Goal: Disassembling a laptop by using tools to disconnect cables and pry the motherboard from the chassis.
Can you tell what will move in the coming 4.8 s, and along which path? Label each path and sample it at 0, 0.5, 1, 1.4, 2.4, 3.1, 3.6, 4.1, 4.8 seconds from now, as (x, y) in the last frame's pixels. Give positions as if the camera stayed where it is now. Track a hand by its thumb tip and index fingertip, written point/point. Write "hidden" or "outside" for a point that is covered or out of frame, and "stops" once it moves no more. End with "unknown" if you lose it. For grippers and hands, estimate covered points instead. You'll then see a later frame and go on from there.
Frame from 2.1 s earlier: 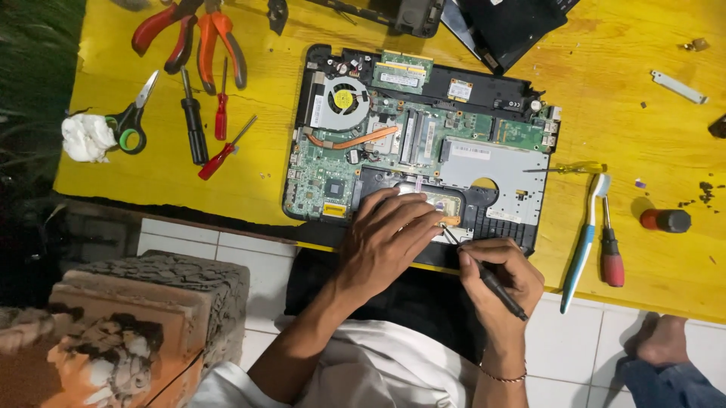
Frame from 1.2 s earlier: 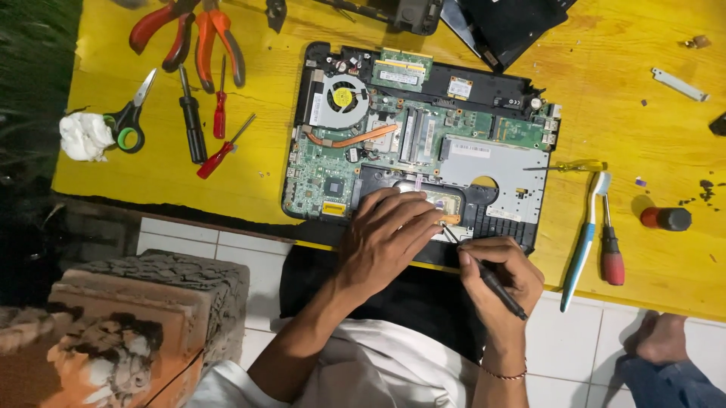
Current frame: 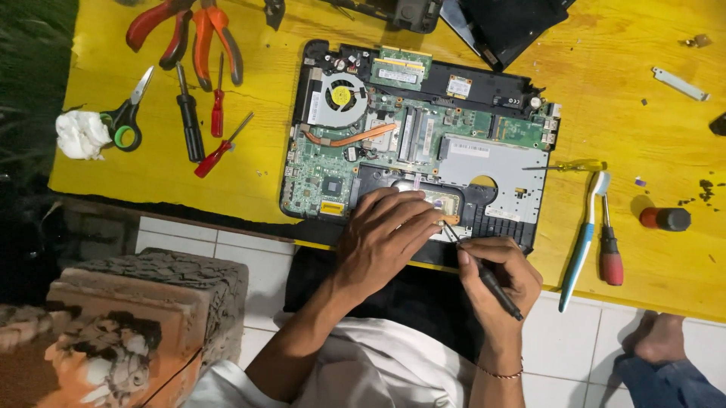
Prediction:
black-handled screwdriver: (484, 273) (489, 272) (487, 273) (487, 271) (562, 232) (554, 234) stops
blue and white toothbrush: (584, 239) (584, 239) (584, 239) (584, 239) (584, 239) (536, 275) (479, 279) (469, 278) (441, 291)
narrow orange circuit board strip: (447, 220) (447, 221) (446, 222) (445, 220) (444, 219) (443, 219) (442, 218) (440, 219) (422, 220)
left hand: (435, 222)/(440, 213) (436, 222)/(442, 212) (435, 222)/(439, 215) (436, 222)/(438, 213) (433, 226)/(438, 214) (432, 225)/(440, 214) (436, 223)/(431, 215) (434, 222)/(431, 214) (410, 225)/(397, 207)
right hand: (462, 250)/(465, 255) (466, 249)/(470, 253) (464, 249)/(468, 254) (462, 248)/(466, 251) (548, 216)/(571, 235) (555, 272)/(561, 267) (501, 280)/(502, 270) (499, 281)/(499, 273) (471, 285)/(472, 274)

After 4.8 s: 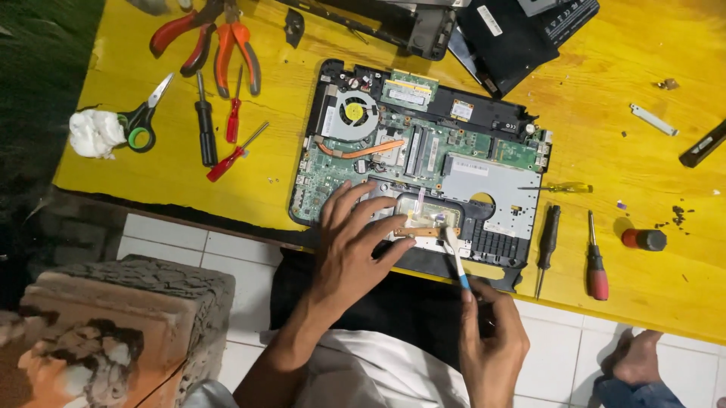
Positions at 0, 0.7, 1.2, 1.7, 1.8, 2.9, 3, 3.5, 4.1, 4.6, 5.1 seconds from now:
black-handled screwdriver: (547, 249) (547, 249) (547, 249) (547, 249) (547, 249) (547, 249) (547, 249) (547, 249) (547, 249) (540, 245) (552, 266)
blue and white toothbrush: (466, 289) (442, 282) (448, 284) (437, 279) (440, 278) (462, 286) (460, 284) (534, 284) (575, 272) (567, 254) (567, 254)
narrow orange circuit board strip: (427, 232) (425, 231) (427, 232) (427, 231) (428, 231) (431, 233) (431, 233) (433, 234) (434, 233) (440, 234) (450, 234)
left hand: (415, 237)/(404, 219) (403, 233)/(397, 222) (395, 228)/(393, 225) (398, 227)/(392, 223) (397, 227)/(395, 220) (399, 227)/(401, 221) (398, 228)/(400, 220) (407, 234)/(402, 223) (408, 222)/(424, 218) (437, 238)/(436, 224) (438, 235)/(450, 225)
right hand: (470, 296)/(471, 286) (454, 294)/(455, 280) (456, 293)/(460, 280) (444, 289)/(446, 277) (446, 289)/(448, 275) (457, 299)/(462, 277) (455, 298)/(460, 279) (525, 293)/(531, 281) (563, 280)/(582, 274) (537, 254)/(552, 253) (526, 254)/(521, 258)

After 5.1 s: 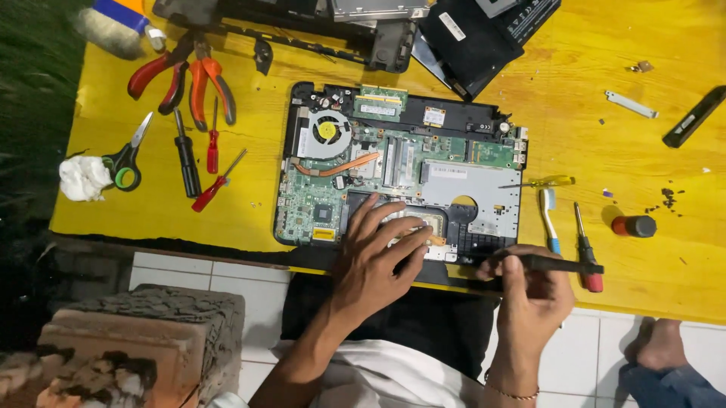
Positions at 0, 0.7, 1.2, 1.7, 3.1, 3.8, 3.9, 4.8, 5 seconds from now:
black-handled screwdriver: (538, 263) (489, 268) stops
right hand: (509, 254)/(507, 257) (464, 257)/(460, 253) (465, 259)/(459, 256) (465, 257)/(457, 256) (464, 257)/(457, 257) (464, 258)/(455, 257) (464, 258)/(458, 257) stops

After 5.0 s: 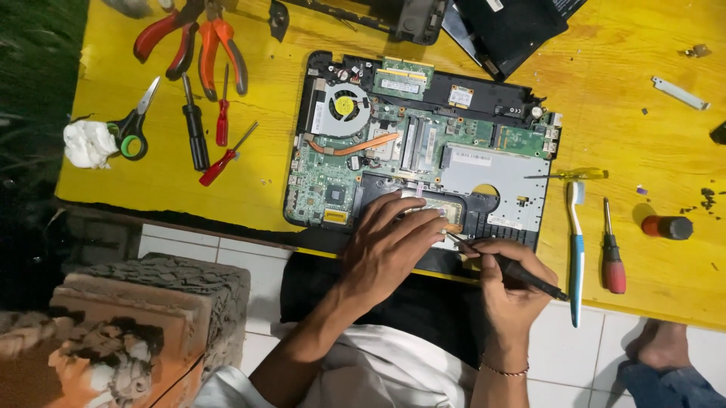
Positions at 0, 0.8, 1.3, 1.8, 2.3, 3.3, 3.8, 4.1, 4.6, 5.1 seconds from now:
black-handled screwdriver: (509, 266) (509, 265) (510, 265) (533, 268) (500, 263) (496, 262) (487, 269) (472, 260) stops
narrow orange circuit board strip: (450, 228) (450, 227) (450, 227) (450, 228) (449, 231) (432, 229) (427, 229) (432, 226) stops
left hand: (441, 228)/(445, 220) (441, 231)/(444, 219) (437, 227)/(443, 219) (442, 231)/(444, 224) (442, 232)/(449, 215) (413, 226)/(415, 213) (404, 223)/(407, 214) stops
right hand: (486, 250)/(479, 249) (486, 249)/(480, 248) (490, 249)/(483, 249) (503, 249)/(499, 247) (481, 242)/(472, 234) (476, 236)/(470, 232) (466, 254)/(472, 251) (451, 249)/(456, 247) stops

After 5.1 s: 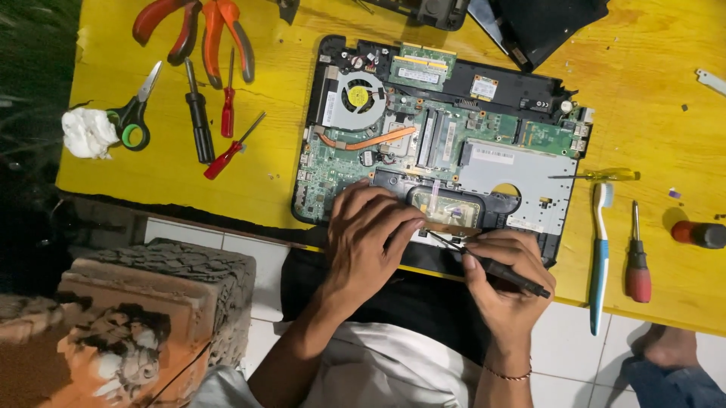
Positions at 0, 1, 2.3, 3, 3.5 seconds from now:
black-handled screwdriver: (488, 265) (488, 267) (512, 272) (497, 277) (495, 279)
narrow orange circuit board strip: (448, 228) (448, 231) (444, 236) (437, 252) (434, 253)
left hand: (421, 220)/(418, 214) (419, 221)/(417, 215) (415, 225)/(414, 221) (422, 239)/(423, 232) (422, 246)/(412, 245)
right hand: (465, 251)/(470, 250) (466, 252)/(471, 253) (493, 257)/(487, 249) (465, 253)/(474, 256) (462, 265)/(472, 258)

